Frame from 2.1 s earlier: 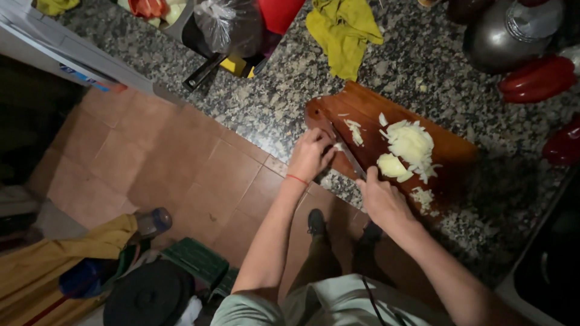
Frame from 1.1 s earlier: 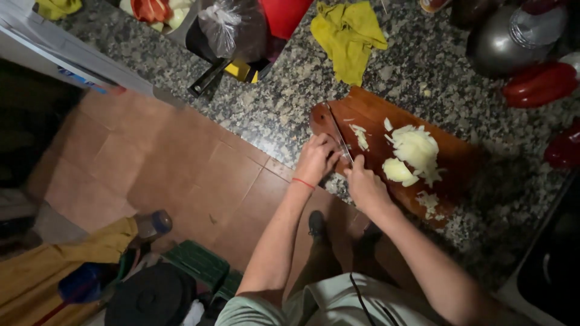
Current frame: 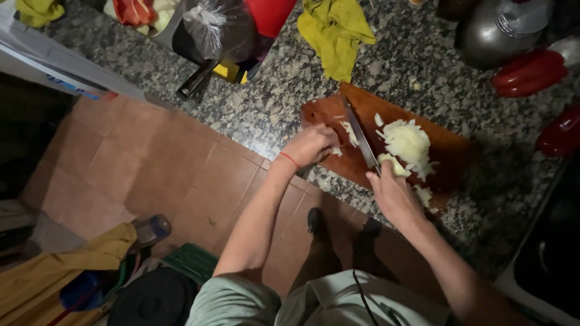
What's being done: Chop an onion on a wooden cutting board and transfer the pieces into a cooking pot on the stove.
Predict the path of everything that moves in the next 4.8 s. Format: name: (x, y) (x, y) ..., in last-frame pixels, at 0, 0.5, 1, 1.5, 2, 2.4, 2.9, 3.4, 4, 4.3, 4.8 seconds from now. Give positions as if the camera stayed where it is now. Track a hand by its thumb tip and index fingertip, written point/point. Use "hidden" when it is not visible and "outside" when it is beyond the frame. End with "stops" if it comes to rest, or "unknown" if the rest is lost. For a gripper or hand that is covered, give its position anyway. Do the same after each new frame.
kitchen knife: (367, 152) (363, 165) (353, 168) (346, 158) (345, 157) (440, 167) (445, 186) (431, 191) stops
peeled onion chunk: (392, 164) (392, 164) (392, 164) (392, 164) (392, 164) (392, 164) (400, 169) (404, 170) stops
small onion piece: (336, 150) (339, 150) hidden hidden hidden (351, 151) stops
left hand: (330, 152)/(334, 146) (341, 157)/(336, 141) (338, 156)/(336, 152) (336, 157)/(332, 155) (336, 154)/(334, 151) (423, 190)/(389, 157) (416, 185)/(400, 159) (420, 186)/(406, 179) (420, 186)/(408, 176) stops
right hand: (370, 173)/(383, 171) (366, 185)/(380, 186) (354, 184)/(367, 187) (347, 174)/(360, 174) (346, 174)/(358, 172) (440, 195)/(454, 190) (458, 215)/(466, 210) (439, 217)/(449, 214) (439, 214)/(446, 207) (440, 216)/(448, 210) (443, 214)/(454, 212)

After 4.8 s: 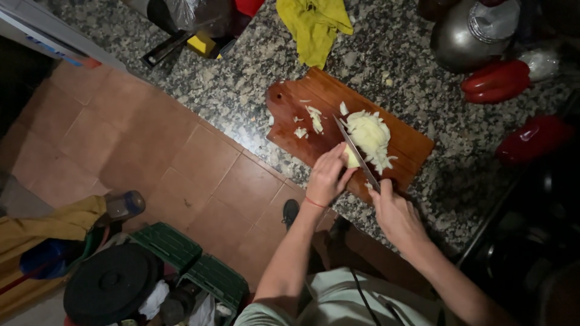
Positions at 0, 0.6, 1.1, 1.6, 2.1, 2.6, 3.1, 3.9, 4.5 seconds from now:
kitchen knife: (366, 169) (360, 157) (362, 162) (362, 163) (362, 160) (371, 167) (381, 169) (358, 163) (353, 157)
left hand: (353, 167)/(345, 153) (352, 166)/(345, 156) (349, 167)/(346, 156) (349, 170)/(348, 159) (350, 167)/(349, 156) (352, 165)/(344, 153) (345, 158)/(348, 142) (347, 161)/(344, 145) (346, 160)/(343, 145)
right hand: (372, 194)/(385, 193) (362, 173)/(374, 174) (367, 179)/(381, 176) (367, 181)/(379, 178) (366, 186)/(379, 179) (378, 190)/(389, 189) (389, 192)/(397, 195) (364, 184)/(375, 183) (352, 174)/(365, 169)

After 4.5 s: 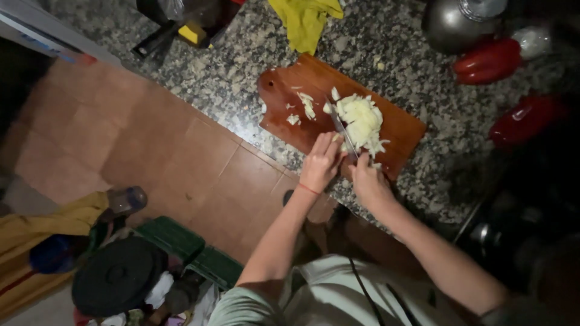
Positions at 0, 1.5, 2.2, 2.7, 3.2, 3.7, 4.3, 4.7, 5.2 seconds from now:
kitchen knife: (352, 149) (352, 149) (349, 145) (346, 149) (356, 153) (355, 150) (344, 148) stops
peeled onion chunk: (340, 142) (341, 143) (339, 146) (337, 146) (343, 144) (335, 141) (335, 149) stops
left hand: (344, 153)/(341, 137) (343, 152)/(337, 139) (341, 155)/(336, 149) (343, 156)/(338, 149) (348, 148)/(340, 133) (340, 152)/(332, 139) (334, 153)/(330, 145) stops
right hand: (351, 167)/(364, 162) (357, 171)/(370, 166) (354, 163)/(367, 160) (353, 166)/(361, 164) (359, 170)/(373, 167) (362, 169)/(376, 170) (353, 167)/(364, 162) (344, 165)/(356, 161) (354, 171)/(363, 169)

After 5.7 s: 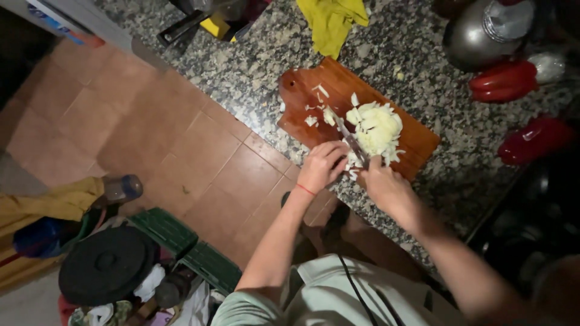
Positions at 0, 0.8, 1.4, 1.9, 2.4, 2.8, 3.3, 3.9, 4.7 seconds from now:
kitchen knife: (357, 149) (359, 148) (358, 159) (354, 155) (355, 151) (351, 153) (368, 158) (356, 157) (345, 146)
left hand: (347, 158)/(346, 150) (343, 158)/(343, 151) (347, 165)/(346, 157) (348, 167)/(346, 158) (347, 168)/(346, 160) (344, 171)/(348, 165) (339, 165)/(340, 157) (332, 154)/(335, 145) (329, 159)/(336, 146)
right hand: (362, 169)/(374, 166) (364, 167)/(376, 163) (364, 183)/(376, 181) (360, 176)/(371, 173) (363, 170)/(373, 168) (356, 178)/(367, 177) (379, 178)/(390, 180) (363, 176)/(374, 175) (355, 166)/(365, 163)

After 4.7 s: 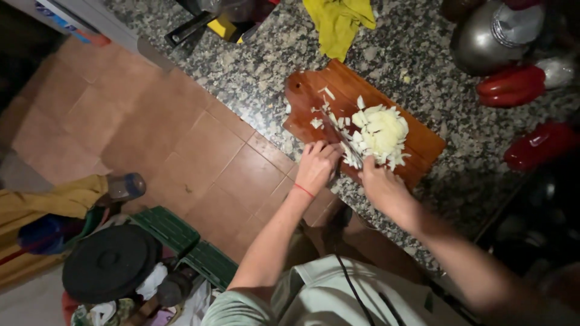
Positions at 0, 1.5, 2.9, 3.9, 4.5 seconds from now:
kitchen knife: (351, 149) (361, 135) (357, 158) (393, 151) (405, 178)
left hand: (335, 162)/(342, 149) (358, 145)/(356, 141) (353, 164)/(350, 159) (376, 190)/(401, 163) (364, 159)/(369, 111)
right hand: (361, 169)/(371, 166) (367, 152)/(378, 148) (365, 183)/(376, 182) (399, 182)/(394, 176) (420, 210)/(410, 199)

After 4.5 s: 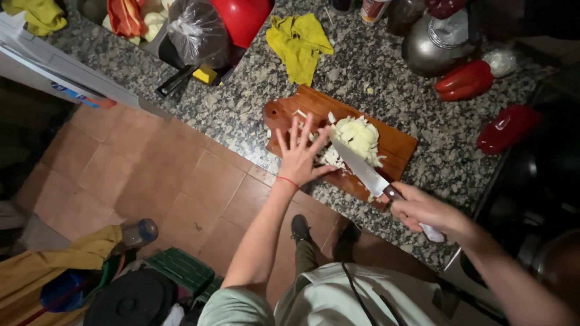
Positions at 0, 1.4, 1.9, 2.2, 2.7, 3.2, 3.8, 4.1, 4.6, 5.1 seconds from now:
kitchen knife: (375, 182) (380, 176) (361, 175) (363, 170) (350, 177) (324, 150) (319, 153) (313, 155) (306, 148) (301, 143)
thin onion sliver: (301, 113) (301, 113) (301, 113) (300, 109) (299, 103) (284, 128) (301, 143) (300, 144) (299, 144) hidden
left hand: (336, 172)/(331, 128) (332, 182)/(325, 137) (263, 151)/(316, 141) (295, 125)/(298, 110) (293, 111)/(291, 103) (280, 134)/(274, 131) (298, 147)/(294, 143) stops
right hand: (394, 210)/(384, 201) (406, 197)/(409, 192) (376, 192)/(374, 191) (379, 186)/(379, 183) (372, 195)/(371, 196) (332, 171)/(336, 171) (331, 171)/(339, 171) (324, 174)/(333, 171) (318, 170)/(326, 164) (310, 159)/(320, 158)

